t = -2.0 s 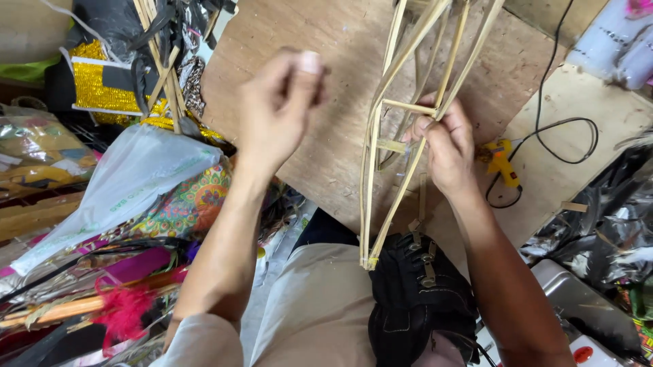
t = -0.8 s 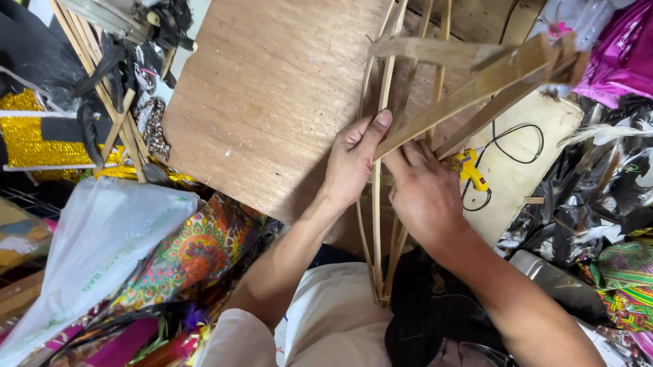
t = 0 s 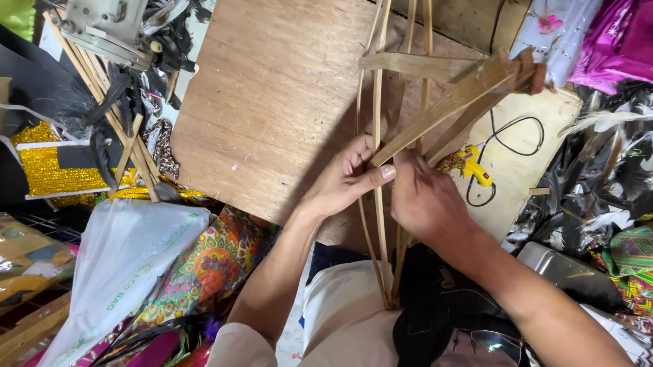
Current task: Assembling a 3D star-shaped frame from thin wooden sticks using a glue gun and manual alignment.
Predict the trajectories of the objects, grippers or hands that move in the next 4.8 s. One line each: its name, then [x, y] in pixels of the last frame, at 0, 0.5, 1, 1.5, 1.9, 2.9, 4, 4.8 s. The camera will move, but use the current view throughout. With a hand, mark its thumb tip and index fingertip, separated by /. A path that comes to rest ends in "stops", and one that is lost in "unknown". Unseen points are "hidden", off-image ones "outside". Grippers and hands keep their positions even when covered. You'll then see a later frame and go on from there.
star-shaped bamboo stick frame: [416, 122] [398, 129] [396, 135] [398, 135] [400, 127] [390, 132] [394, 127] [407, 130]
left hand: [396, 171]/[391, 155] [395, 169]/[384, 171] [391, 171]/[382, 163] [388, 173]/[379, 157] [401, 164]/[390, 164] [385, 166]/[374, 173] [389, 160]/[382, 141] [390, 160]/[391, 165]
right hand: [409, 178]/[394, 150] [415, 174]/[427, 136] [405, 180]/[386, 170] [402, 182]/[391, 168] [407, 180]/[394, 169] [377, 178]/[378, 177] [385, 176]/[389, 165] [397, 177]/[403, 162]

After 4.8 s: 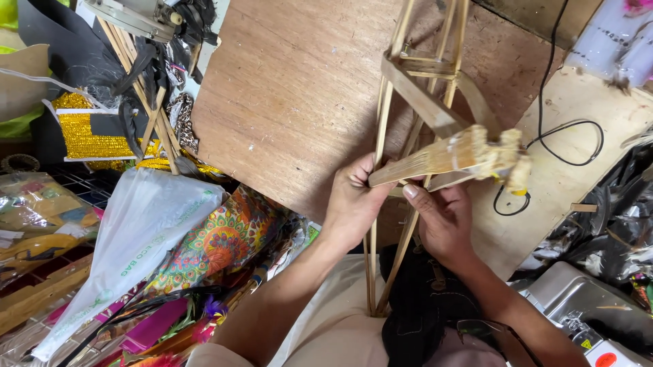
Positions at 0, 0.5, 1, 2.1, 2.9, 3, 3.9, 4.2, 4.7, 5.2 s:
star-shaped bamboo stick frame: [424, 138] [425, 142] [417, 143] [419, 140] [420, 137] [425, 137] [435, 128] [435, 126] [429, 144] [446, 127]
short wooden spacer stick: hidden hidden hidden [404, 191] [413, 185] [417, 184] [418, 179] [420, 179] [418, 190] [420, 177]
left hand: [401, 169]/[401, 176] [397, 169]/[400, 173] [391, 166]/[390, 187] [408, 186]/[401, 194] [412, 170]/[402, 181] [412, 171]/[402, 182] [408, 166]/[412, 173] [407, 168]/[411, 177] [412, 174]/[413, 181] [394, 138]/[417, 184]
right hand: [407, 188]/[416, 173] [407, 190]/[417, 174] [403, 186]/[407, 196] [406, 201]/[408, 176] [411, 195]/[416, 175] [407, 193]/[413, 171] [426, 192]/[425, 183] [428, 189]/[426, 179] [427, 199]/[428, 193] [432, 190]/[430, 179]

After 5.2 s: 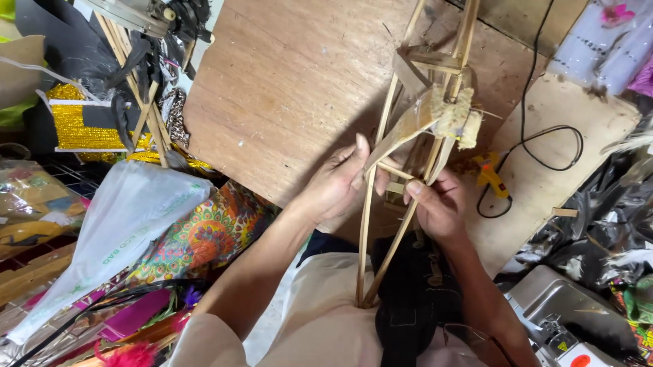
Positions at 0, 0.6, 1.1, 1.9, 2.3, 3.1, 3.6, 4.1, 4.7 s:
star-shaped bamboo stick frame: [421, 122] [411, 125] [412, 125] [408, 129] [428, 144] [423, 144] [423, 140] [417, 147] [414, 147]
short wooden spacer stick: [396, 171] [392, 180] [391, 179] [403, 189] [412, 193] hidden hidden hidden hidden
left hand: [366, 129]/[389, 175] [370, 137]/[377, 171] [372, 137]/[384, 168] [398, 170]/[386, 174] [400, 179]/[390, 179] [392, 181]/[384, 178] [385, 184]/[379, 179] [377, 176]/[373, 172] [375, 177]/[371, 170]
right hand: [411, 186]/[410, 175] [403, 192]/[399, 187] [412, 194]/[400, 196] [404, 203]/[398, 177] [408, 194]/[399, 177] [393, 176]/[386, 161] [412, 189]/[406, 177] [409, 201]/[405, 188] [408, 205]/[404, 194]

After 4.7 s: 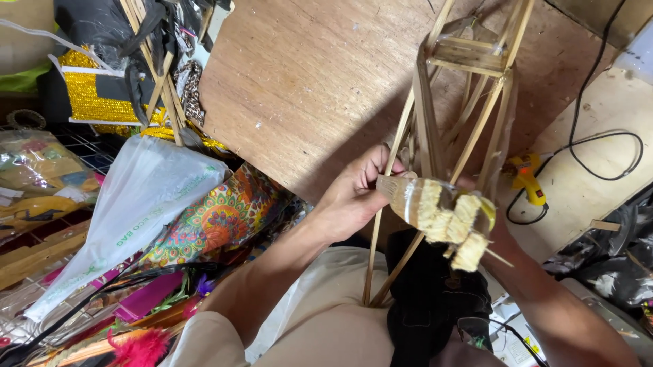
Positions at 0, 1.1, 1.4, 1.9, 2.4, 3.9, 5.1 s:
star-shaped bamboo stick frame: [451, 148] [453, 137] [450, 144] [465, 156] [465, 156] [470, 151] [475, 168]
left hand: [408, 184]/[404, 176] [413, 180]/[399, 175] [425, 182]/[413, 180] [427, 183]/[418, 175] [428, 185]/[419, 179] [424, 165]/[421, 176] [436, 197]/[416, 200]
right hand: [433, 207]/[430, 194] [435, 208]/[435, 196] [441, 208]/[441, 197] [438, 213]/[440, 202] [435, 212]/[438, 202] [423, 205]/[432, 195] [432, 211]/[440, 214]

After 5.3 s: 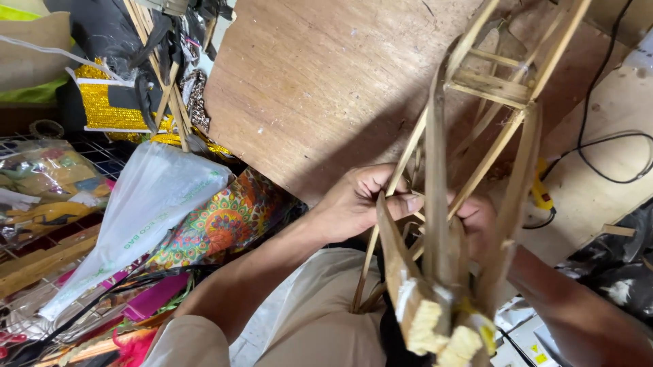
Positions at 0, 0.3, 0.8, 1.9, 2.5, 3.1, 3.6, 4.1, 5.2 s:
star-shaped bamboo stick frame: [464, 168] [452, 168] [429, 165] [425, 127] [461, 149] [461, 172] [463, 239] [442, 225] [391, 106]
short wooden spacer stick: [418, 215] [421, 221] [404, 227] [418, 181] [462, 148] [464, 190] hidden hidden hidden
left hand: [423, 204]/[409, 205] [418, 207]/[402, 209] [393, 216]/[370, 218] [407, 165]/[398, 175] [412, 143]/[457, 129] [433, 175]/[462, 137] [446, 233]/[480, 202] [438, 249]/[450, 268] [422, 108]/[423, 123]
right hand: [420, 228]/[430, 218] [419, 231]/[435, 226] [406, 241]/[416, 225] [418, 196]/[417, 177] [483, 165]/[487, 138] [462, 214]/[459, 190] [469, 275]/[448, 262] [479, 248]/[468, 265] [441, 134]/[441, 129]

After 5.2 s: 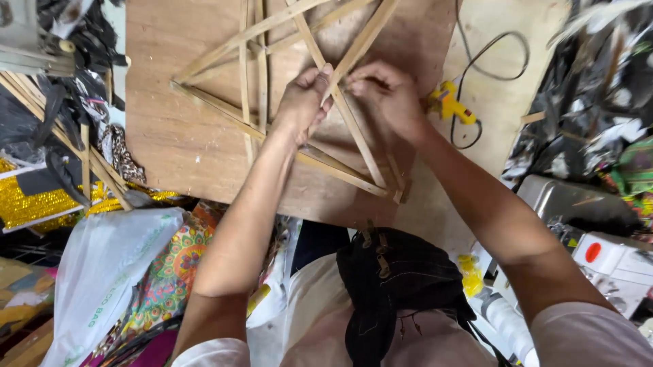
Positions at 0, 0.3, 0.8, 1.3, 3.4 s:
star-shaped bamboo stick frame: [301, 76] [291, 84] [285, 88] [288, 92] [293, 87]
left hand: [329, 68]/[335, 81] [314, 87]/[325, 95] [315, 74]/[316, 89] [337, 73]/[326, 78] [322, 65]/[320, 62]
right hand: [354, 84]/[352, 79] [338, 95]/[336, 91] [342, 97]/[341, 97] [335, 112]/[339, 112] unknown

